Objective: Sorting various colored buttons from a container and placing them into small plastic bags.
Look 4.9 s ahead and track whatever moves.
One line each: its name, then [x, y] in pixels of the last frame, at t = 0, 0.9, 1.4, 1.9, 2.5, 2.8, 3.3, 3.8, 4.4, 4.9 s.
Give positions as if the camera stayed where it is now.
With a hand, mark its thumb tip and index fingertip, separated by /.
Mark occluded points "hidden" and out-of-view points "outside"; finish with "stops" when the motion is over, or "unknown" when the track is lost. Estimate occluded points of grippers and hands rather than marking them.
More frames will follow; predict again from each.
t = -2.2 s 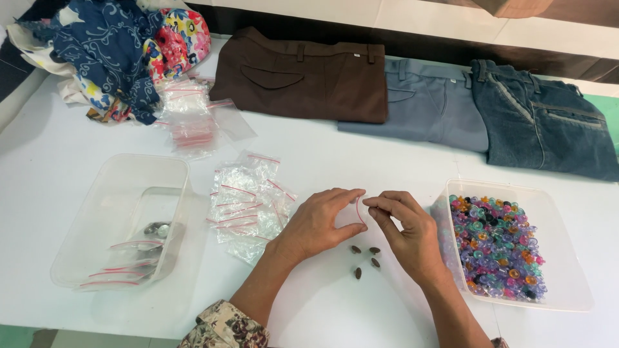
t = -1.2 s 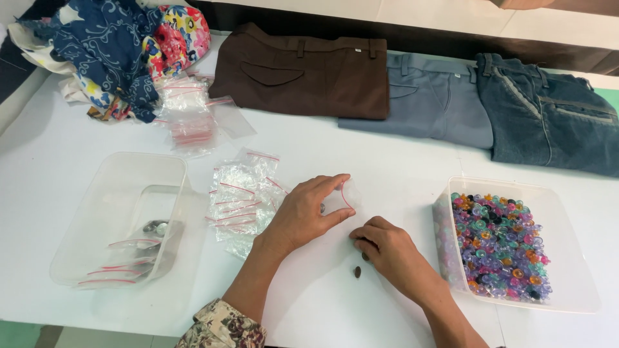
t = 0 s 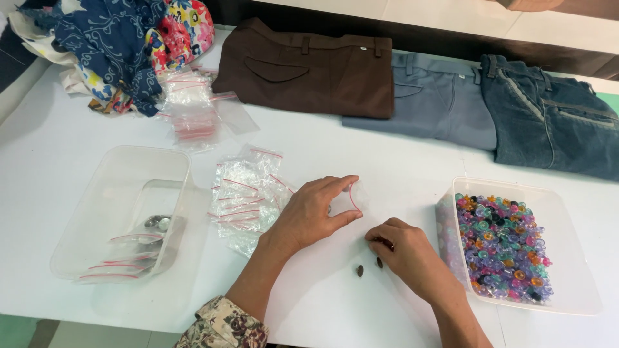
small clear zip bag with red strip: [344, 201] [360, 218] [334, 196] [344, 203] [360, 216] [362, 216] [361, 206] [368, 204] [385, 201] [385, 203]
dark round metal button: [379, 262] [379, 262] [379, 262] [386, 244] [410, 228] hidden hidden hidden hidden hidden
dark round metal button: [360, 271] [360, 271] [360, 271] [363, 244] [384, 213] hidden hidden hidden hidden hidden
left hand: [359, 215]/[357, 180] [372, 234]/[375, 199] [351, 207]/[347, 174] [359, 216]/[358, 182] [371, 232]/[373, 197] [375, 233]/[378, 198] [376, 212]/[357, 194] [365, 226]/[363, 190] [376, 227]/[371, 208] [371, 219]/[364, 213]
right hand: [377, 242]/[366, 246] [381, 219]/[377, 208] [360, 284]/[356, 254] [369, 245]/[363, 246] [388, 217]/[384, 210] [392, 215]/[386, 208] [359, 223]/[362, 206] [367, 219]/[373, 216] [376, 206]/[376, 214] [376, 211]/[375, 206]

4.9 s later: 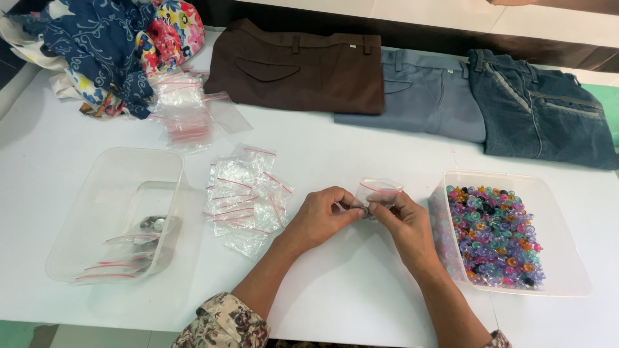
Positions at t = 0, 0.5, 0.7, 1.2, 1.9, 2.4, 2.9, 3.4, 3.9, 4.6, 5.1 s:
small clear zip bag with red strip: [376, 198] [368, 203] [368, 199] [373, 203] [366, 202] [364, 209] [343, 209] [222, 195] [134, 187] [143, 220] [143, 216]
left hand: [363, 215]/[357, 209] [362, 211]/[355, 208] [365, 212]/[358, 215] [370, 214]/[368, 211] [366, 208]/[363, 205] [366, 200]/[364, 197] [297, 219]/[304, 202] [122, 243]/[140, 223] [129, 239]/[138, 231] [121, 256]/[121, 234] [274, 193]/[253, 164]
right hand: [368, 207]/[367, 202] [364, 204]/[362, 200] [369, 202]/[367, 201] [376, 196]/[376, 198] [374, 202]/[379, 188] [378, 203]/[377, 197] [365, 203]/[361, 196] [224, 179]/[221, 175] [118, 181]/[112, 170] [141, 241]/[123, 229] [323, 231]/[310, 224]

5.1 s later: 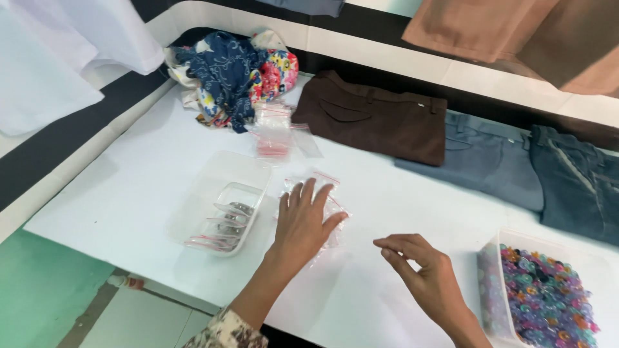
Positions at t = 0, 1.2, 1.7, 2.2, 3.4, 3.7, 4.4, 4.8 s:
left hand: [343, 214]/[329, 186] [500, 288]/[503, 282] [551, 313]/[551, 266] [515, 302]/[510, 291] [518, 273]/[509, 278] [552, 268]/[549, 262] [513, 295]/[552, 299] [498, 288]/[521, 293]
right hand: [386, 254]/[374, 246] [586, 327]/[581, 297] [571, 327]/[565, 291] [594, 329]/[571, 289] [588, 306]/[560, 281] [601, 308]/[556, 281] [580, 337]/[564, 333] [570, 331]/[556, 330]

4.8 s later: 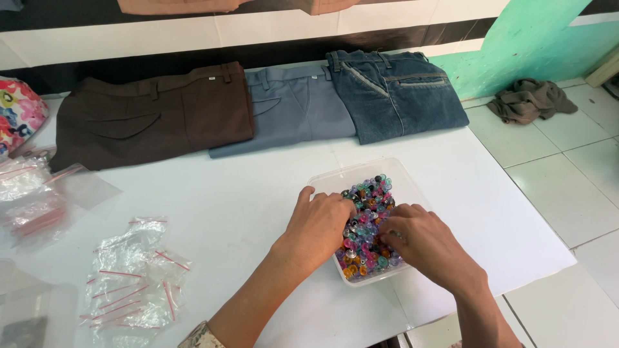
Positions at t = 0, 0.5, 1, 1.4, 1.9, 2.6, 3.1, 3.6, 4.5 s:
left hand: [331, 228]/[350, 220] [336, 226]/[347, 217] [338, 230]/[351, 223] [351, 228]/[349, 223] [353, 222]/[350, 221] [236, 257]/[235, 255] [239, 254]/[238, 250] [268, 228]/[272, 216] [345, 199]/[348, 206]
right hand: [386, 235]/[381, 238] [362, 231]/[356, 224] [372, 209]/[363, 205] [379, 211]/[370, 208] [381, 221]/[371, 212] [267, 250]/[255, 249] [260, 247]/[250, 242] [292, 251]/[279, 241] [375, 220]/[370, 218]

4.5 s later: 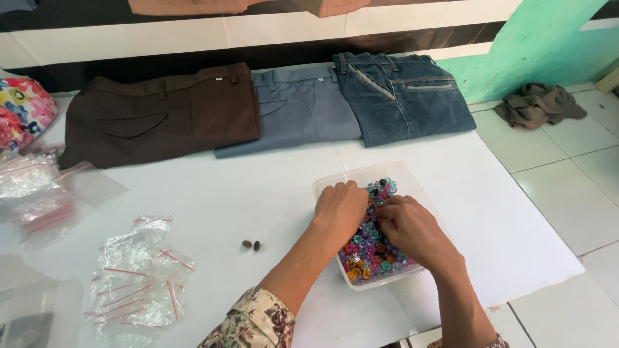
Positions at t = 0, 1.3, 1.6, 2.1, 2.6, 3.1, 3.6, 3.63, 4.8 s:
dark round metal button: hidden [407, 188] [407, 190] [409, 188] [414, 188] [400, 190] [262, 259] [261, 258] [257, 262]
dark round metal button: hidden hidden hidden hidden hidden [324, 240] [241, 262] [241, 262] [237, 258]
left hand: [350, 202]/[352, 209] [346, 220]/[348, 215] [356, 207]/[363, 209] [379, 196]/[382, 206] [394, 207]/[393, 201] [315, 244]/[319, 236] [234, 265]/[237, 268] [236, 265]/[239, 267] [340, 233]/[348, 234]
right hand: [379, 224]/[374, 222] [413, 194]/[405, 179] [413, 194]/[406, 180] [416, 193]/[407, 179] [420, 192]/[412, 178] [407, 196]/[397, 183] [267, 261]/[255, 257] [266, 261]/[255, 256] [354, 262]/[348, 255]

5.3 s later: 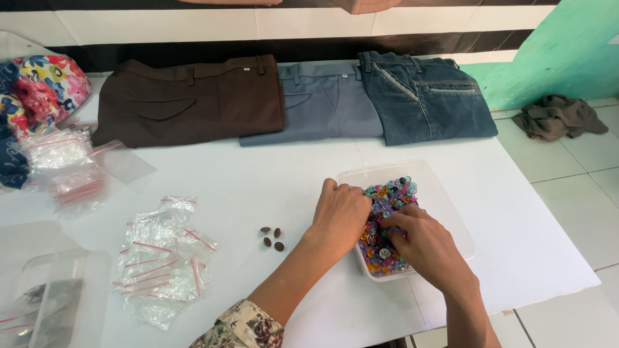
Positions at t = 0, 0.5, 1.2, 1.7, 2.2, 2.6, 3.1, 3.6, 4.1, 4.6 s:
dark round metal button: hidden hidden [389, 200] [391, 200] [313, 251] [280, 257] stops
left hand: [347, 217]/[356, 225] [353, 215]/[360, 208] [367, 214]/[373, 218] [380, 204]/[375, 206] [260, 260]/[265, 259] [265, 257]/[266, 257] [278, 249]/[282, 240] [382, 226]/[381, 228] [380, 219]/[379, 220] [379, 214]/[381, 212]
right hand: [399, 234]/[382, 227] [379, 226]/[375, 222] [394, 201]/[395, 199] [396, 201]/[398, 197] [322, 259]/[318, 251] [288, 258]/[282, 255] [300, 270]/[290, 264] [395, 251]/[389, 238] [400, 246]/[394, 235] [394, 243]/[390, 234]

